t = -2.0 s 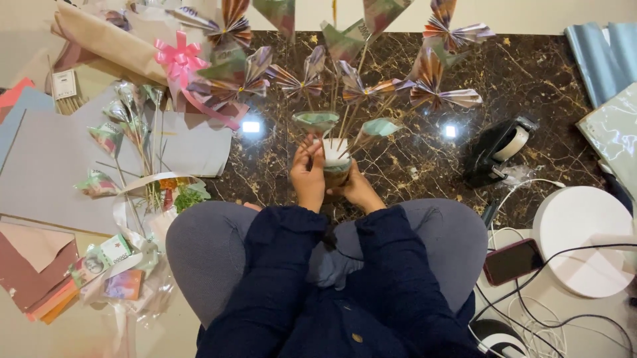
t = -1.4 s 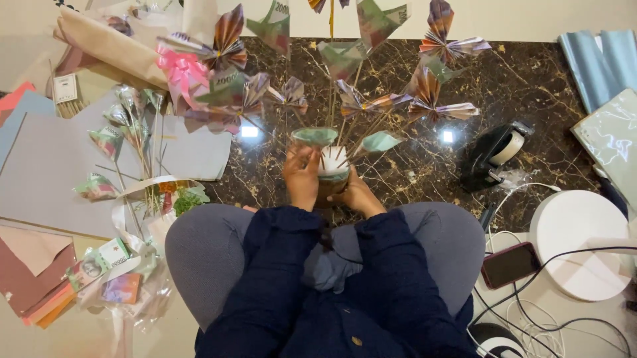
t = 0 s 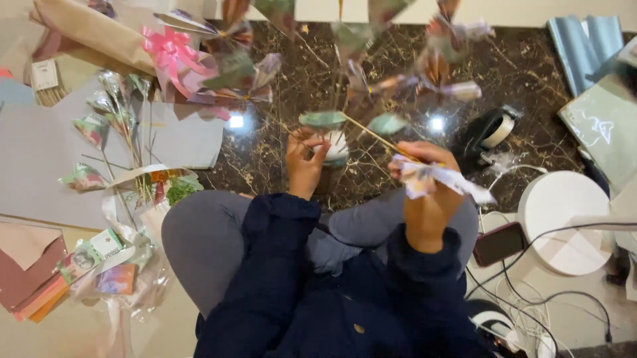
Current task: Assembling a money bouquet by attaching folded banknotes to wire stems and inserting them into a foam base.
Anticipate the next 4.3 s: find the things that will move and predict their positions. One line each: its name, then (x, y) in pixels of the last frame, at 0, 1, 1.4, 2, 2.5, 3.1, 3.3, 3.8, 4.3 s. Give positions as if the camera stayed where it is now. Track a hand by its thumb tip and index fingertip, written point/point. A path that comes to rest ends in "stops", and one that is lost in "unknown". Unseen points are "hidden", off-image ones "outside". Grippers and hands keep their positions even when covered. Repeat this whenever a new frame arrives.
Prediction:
purple banknote butterfly on a stem: (430, 177) (355, 130) (317, 112) (290, 152) (381, 92) (333, 103) (336, 96) (330, 90) (348, 89)
green banknote cone on a stem: (351, 42) (348, 34) (352, 35) (341, 35) stops
purple and orange banknote butterfly on a stem: (372, 87) (368, 83) (373, 85) (363, 83) (363, 80) (367, 77) (368, 78) (372, 79) (381, 77)
right hand: (413, 159)/(418, 156) (350, 136)/(355, 144) (334, 138)/(339, 134) (330, 154)/(327, 150) (331, 149)/(334, 149) stops

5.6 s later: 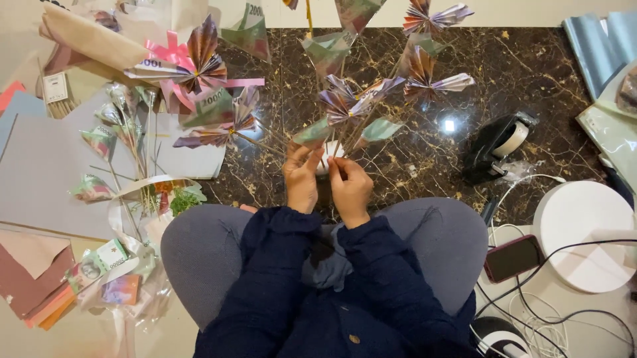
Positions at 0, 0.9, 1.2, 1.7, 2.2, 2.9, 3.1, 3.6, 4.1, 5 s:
white foam base with money bouquet stems: (330, 156) (330, 156) (330, 154) (333, 152) (340, 162) (343, 169) (342, 171) (342, 169) (330, 156) (338, 162)
purple banknote butterfly on a stem: (348, 107) (340, 110) (338, 111) (342, 103) (354, 112) (353, 122) (357, 126) (355, 124) (329, 108) (344, 117)
green banknote cone on a stem: (328, 52) (333, 54) (332, 56) (331, 46) (356, 62) (367, 82) (369, 78) (363, 64) outside hidden
purple and orange banknote butterfly on a stem: (373, 92) (368, 94) (368, 96) (369, 86) (380, 98) hidden hidden hidden (360, 92) (375, 105)
left hand: (325, 151)/(319, 145) (322, 154)/(320, 152) (321, 155)/(318, 150) (334, 157)/(326, 151) (338, 166)/(337, 163) (342, 171)/(340, 169) (342, 172)/(340, 170) (341, 171)/(339, 170) (328, 163)/(326, 160) (335, 164)/(332, 163)
right hand: (331, 159)/(334, 163) (329, 163)/(331, 164) (328, 163)/(331, 166) (338, 163)/(338, 157) (384, 90)/(398, 58) (343, 112)/(367, 98) (348, 105)/(369, 96) (349, 92)/(371, 76) outside (419, 103)/(402, 90)

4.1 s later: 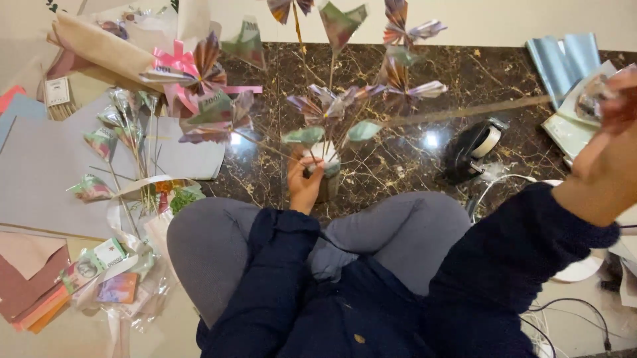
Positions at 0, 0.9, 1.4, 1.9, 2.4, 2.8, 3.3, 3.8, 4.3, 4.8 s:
white foam base with money bouquet stems: (324, 159) (333, 163) (333, 164) (332, 165) (335, 165) (339, 167) stops
purple banknote butterfly on a stem: (323, 112) (339, 121) (339, 125) (339, 126) (344, 126) (350, 135) stops
purple and orange banknote butterfly on a stem: (353, 97) (368, 109) (367, 109) (358, 112) (367, 102) (398, 72) (406, 55) (402, 59) (399, 58) (392, 58)
left hand: (322, 166)/(320, 163) (331, 166)/(328, 165) (331, 170)/(328, 168) (331, 172)/(328, 169) (333, 173)/(329, 170) (335, 175)/(331, 172) stops
right hand: outside/(625, 78) (415, 103)/(401, 91) (372, 121)/(360, 110) (374, 118)/(366, 110) (374, 105)/(367, 82) (396, 74)/(405, 52) (409, 60)/(427, 46) (399, 63)/(425, 47) (397, 61)/(425, 50) (396, 60)/(420, 46)

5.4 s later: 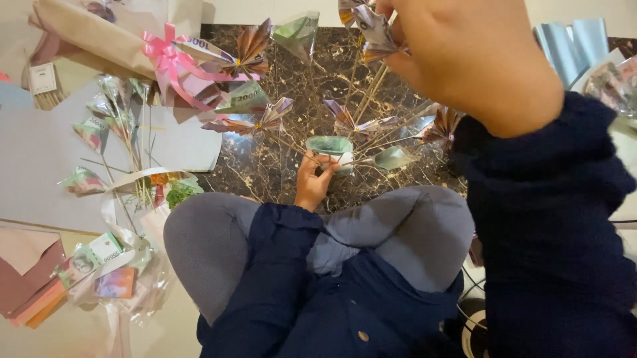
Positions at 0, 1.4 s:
purple and orange banknote butterfly on a stem: (383, 42) (331, 75)
right hand: (382, 51)/(398, 18) (355, 58)/(344, 52)

